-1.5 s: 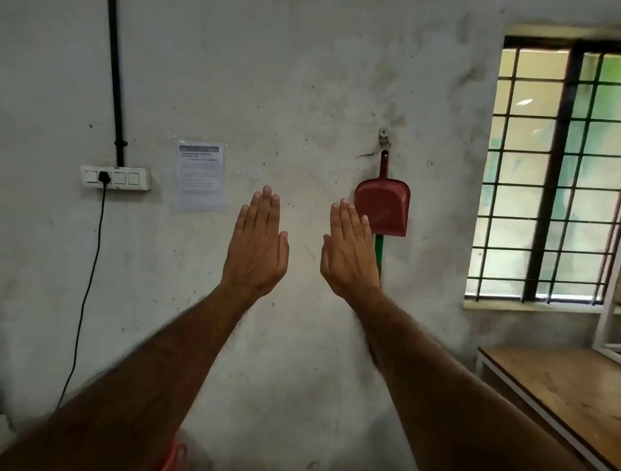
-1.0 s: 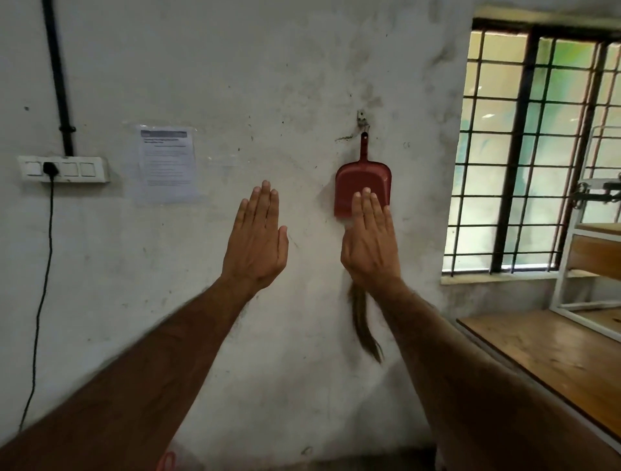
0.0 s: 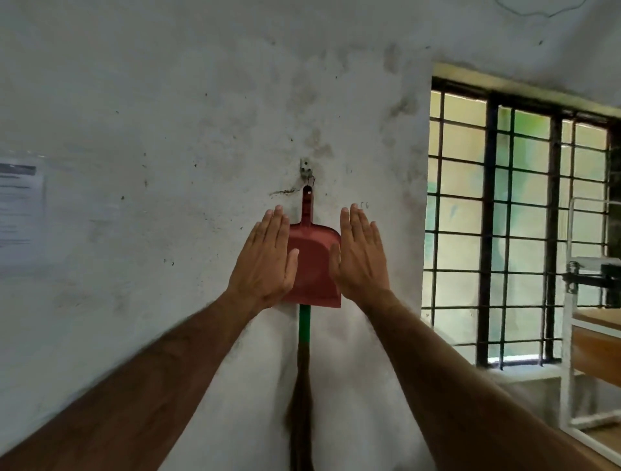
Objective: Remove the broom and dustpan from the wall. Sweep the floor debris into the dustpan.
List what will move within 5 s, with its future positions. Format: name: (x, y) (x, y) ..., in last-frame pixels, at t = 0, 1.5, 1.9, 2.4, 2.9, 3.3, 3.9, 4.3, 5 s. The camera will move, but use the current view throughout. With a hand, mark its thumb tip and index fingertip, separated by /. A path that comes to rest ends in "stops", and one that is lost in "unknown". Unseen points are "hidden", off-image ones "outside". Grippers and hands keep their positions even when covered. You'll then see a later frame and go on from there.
red plastic dustpan: (312, 260) (310, 238) (289, 285) (276, 283) (260, 298) (272, 385) outside outside hidden
grass broom with green handle: (304, 343) (304, 343) (304, 343) (303, 347) (311, 314) (321, 425) outside outside hidden
left hand: (294, 250)/(283, 216) (287, 178)/(282, 190) (300, 213)/(299, 221) (282, 205)/(285, 211) (283, 224)/(284, 230) (307, 312)/(300, 303) outside outside unknown
right hand: (337, 241)/(349, 211) (307, 177)/(318, 181) (288, 226)/(296, 228) (298, 218)/(309, 221) (307, 172)/(315, 180) (302, 267)/(312, 267) outside outside unknown

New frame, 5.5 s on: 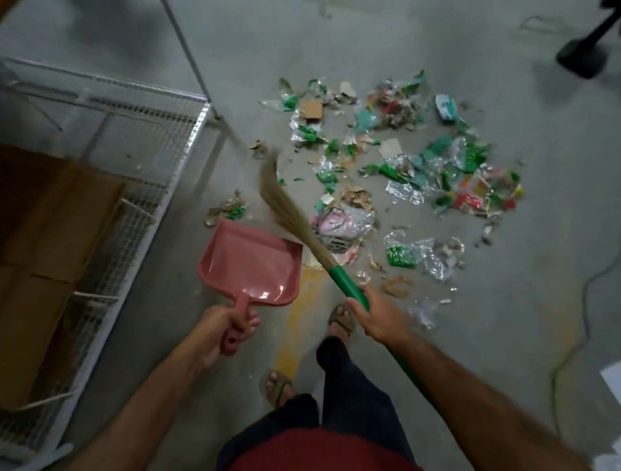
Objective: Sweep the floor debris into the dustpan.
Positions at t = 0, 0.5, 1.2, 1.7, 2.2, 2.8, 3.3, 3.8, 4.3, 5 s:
red plastic dustpan: (252, 265) (299, 230) (266, 224) (299, 240) (322, 221) (292, 236) (274, 238) (216, 248) (196, 247) (260, 213)
grass broom with green handle: (335, 272) (375, 276) (332, 293) (385, 279) (412, 267) (372, 267) (353, 254) (258, 250) (296, 251) (367, 238)
pink plastic packet with coiled grey cord: (340, 228) (340, 228) (340, 228) (342, 225) (399, 196) (396, 202) stops
twisted grey-brown scrap: (223, 209) (223, 209) (223, 209) (223, 209) (223, 209) (223, 209) (223, 209) (223, 209) (250, 182) (302, 171)
left hand: (247, 326)/(252, 317) (293, 252)/(282, 262) (250, 244)/(245, 250) (285, 258)/(280, 261) (307, 241)/(303, 242) (284, 253)/(278, 257) (268, 254)/(260, 256) (210, 264)/(206, 267) (193, 261)/(189, 261) (251, 226)/(247, 232)
right hand: (347, 299)/(355, 295) (380, 275)/(392, 278) (341, 292)/(351, 288) (391, 277)/(402, 279) (417, 271)/(427, 280) (378, 266)/(388, 270) (354, 256)/(364, 263) (263, 245)/(274, 246) (288, 252)/(299, 257) (353, 244)/(361, 256)

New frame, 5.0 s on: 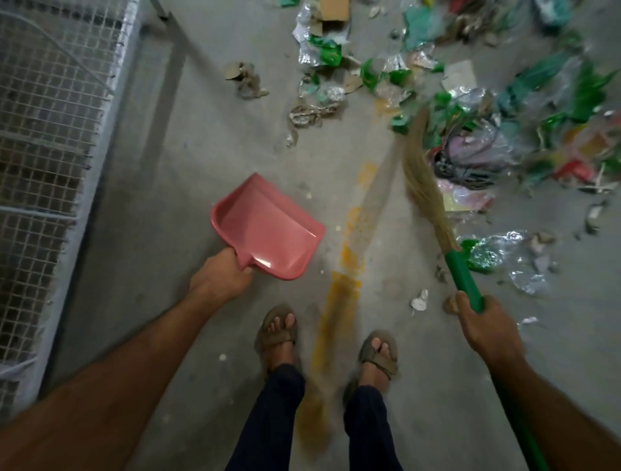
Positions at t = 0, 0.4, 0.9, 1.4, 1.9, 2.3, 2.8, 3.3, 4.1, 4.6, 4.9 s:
red plastic dustpan: (267, 228) (179, 229) (158, 296) (195, 251) (255, 209) (213, 210) (306, 159) (343, 122) (312, 88) (227, 88) (201, 79)
grass broom with green handle: (452, 253) (387, 341) (331, 329) (413, 280) (453, 286) (336, 276) (451, 233) (473, 210) (465, 192) (317, 115) (295, 95)
left hand: (252, 266)/(244, 266) (166, 274)/(153, 269) (144, 331)/(130, 333) (178, 293)/(163, 289) (233, 251)/(223, 245) (205, 240)/(184, 239) (283, 187)/(270, 184) (320, 149)/(308, 144) (284, 108)/(273, 107) (205, 105)/(202, 112) (178, 97)/(179, 103)
right hand: (459, 293)/(471, 313) (420, 392)/(436, 399) (355, 359)/(373, 355) (425, 314)/(445, 325) (460, 340)/(472, 355) (358, 309)/(374, 293) (461, 264)/(473, 277) (490, 256)/(497, 270) (470, 226)/(482, 247) (335, 149)/(349, 159) (303, 114)/(318, 133)

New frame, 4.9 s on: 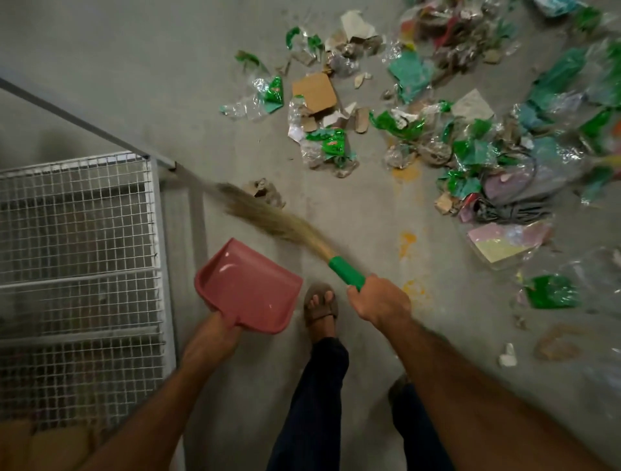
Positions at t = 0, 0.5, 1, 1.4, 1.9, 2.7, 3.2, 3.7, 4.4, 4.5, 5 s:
red plastic dustpan: (248, 287) (292, 222) (354, 187) (303, 166) (272, 147) (338, 106) (258, 134) (212, 125) (332, 95) (348, 90) (322, 108)
grass broom with green handle: (334, 261) (462, 261) (519, 293) (437, 227) (379, 174) (454, 223) (346, 168) (301, 117) (462, 191) (470, 198) (425, 164)
brown cardboard square: (314, 93) (314, 93) (314, 93) (314, 93) (325, 88) (375, 67) (375, 67) (375, 67) (418, 49) (419, 49) (413, 67)
crumpled brown paper scrap: (265, 193) (415, 146) hidden hidden hidden hidden hidden hidden hidden hidden hidden
small clear plastic wrapper: (242, 108) (242, 108) (242, 108) (242, 108) (242, 108) (242, 108) (242, 108) (206, 36) (224, 7) stops
left hand: (239, 323)/(238, 318) (270, 262)/(267, 260) (335, 221)/(322, 214) (285, 206)/(277, 201) (247, 178)/(244, 173) (306, 127)/(300, 123) (232, 159)/(230, 156) (192, 152)/(192, 152) (302, 124)/(295, 124) (316, 118)/(308, 119) (294, 136)/(287, 135)
right hand: (350, 285)/(367, 289) (469, 292)/(477, 314) (540, 345)/(539, 372) (461, 274)/(471, 287) (385, 197)/(394, 218) (455, 267)/(458, 292) (361, 205)/(369, 213) (305, 137)/(310, 160) (471, 231)/(472, 260) (480, 240)/(478, 271) (429, 206)/(436, 219)

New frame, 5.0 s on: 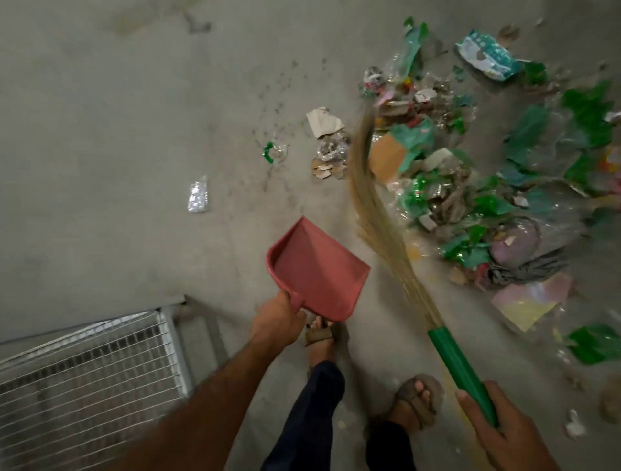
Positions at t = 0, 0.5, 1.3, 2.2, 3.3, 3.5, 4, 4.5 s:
red plastic dustpan: (317, 270) (207, 302) (298, 254) (285, 212) (361, 157) (380, 150) (342, 166) (406, 196)
grass broom with green handle: (438, 330) (215, 248) (471, 318) (387, 245) (469, 258) (484, 272) (412, 330) (504, 340)
brown cardboard square: (387, 157) (387, 157) (387, 157) (387, 157) (456, 173) (468, 165) (455, 170) (455, 170)
small clear plastic wrapper: (198, 195) (162, 184) (358, 199) hidden hidden hidden hidden hidden
left hand: (299, 312)/(291, 304) (199, 341)/(203, 333) (279, 291)/(274, 284) (259, 245)/(251, 238) (322, 168)/(321, 162) (342, 161)/(340, 154) (305, 175)/(304, 170) (363, 204)/(360, 196)
right hand: (460, 395)/(469, 398) (232, 271)/(251, 271) (490, 373)/(501, 393) (402, 293)/(416, 304) (463, 287)/(461, 314) (477, 312)/(477, 340) (413, 368)/(419, 387) (498, 376)/(498, 401)

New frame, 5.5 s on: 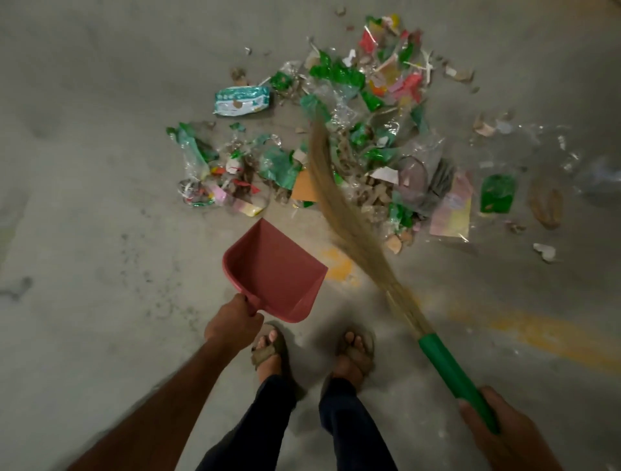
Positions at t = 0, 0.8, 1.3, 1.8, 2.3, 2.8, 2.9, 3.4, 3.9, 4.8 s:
red plastic dustpan: (275, 272) (107, 246) (109, 220) (176, 203) (245, 174) (248, 165) (237, 166) (190, 163) (155, 161) (105, 96)
grass broom with green handle: (427, 337) (173, 231) (187, 223) (284, 242) (353, 248) (341, 300) (328, 311) (297, 311) (267, 228) (189, 154)
brown cardboard square: (306, 186) (306, 186) (306, 186) (322, 185) (384, 172) (379, 164) (377, 162) (371, 167) stops
left hand: (255, 313)/(248, 306) (90, 285)/(86, 281) (83, 257)/(80, 253) (144, 234)/(141, 230) (211, 204)/(210, 198) (214, 192)/(211, 186) (204, 193)/(202, 187) (155, 194)/(151, 189) (121, 190)/(119, 187) (60, 112)/(61, 110)
right hand: (455, 407)/(465, 413) (188, 252)/(205, 250) (192, 235)/(215, 244) (283, 265)/(283, 282) (350, 279)/(348, 295) (334, 346)/(334, 359) (317, 358)/(318, 375) (297, 366)/(273, 378) (274, 255)/(274, 259) (186, 164)/(199, 182)

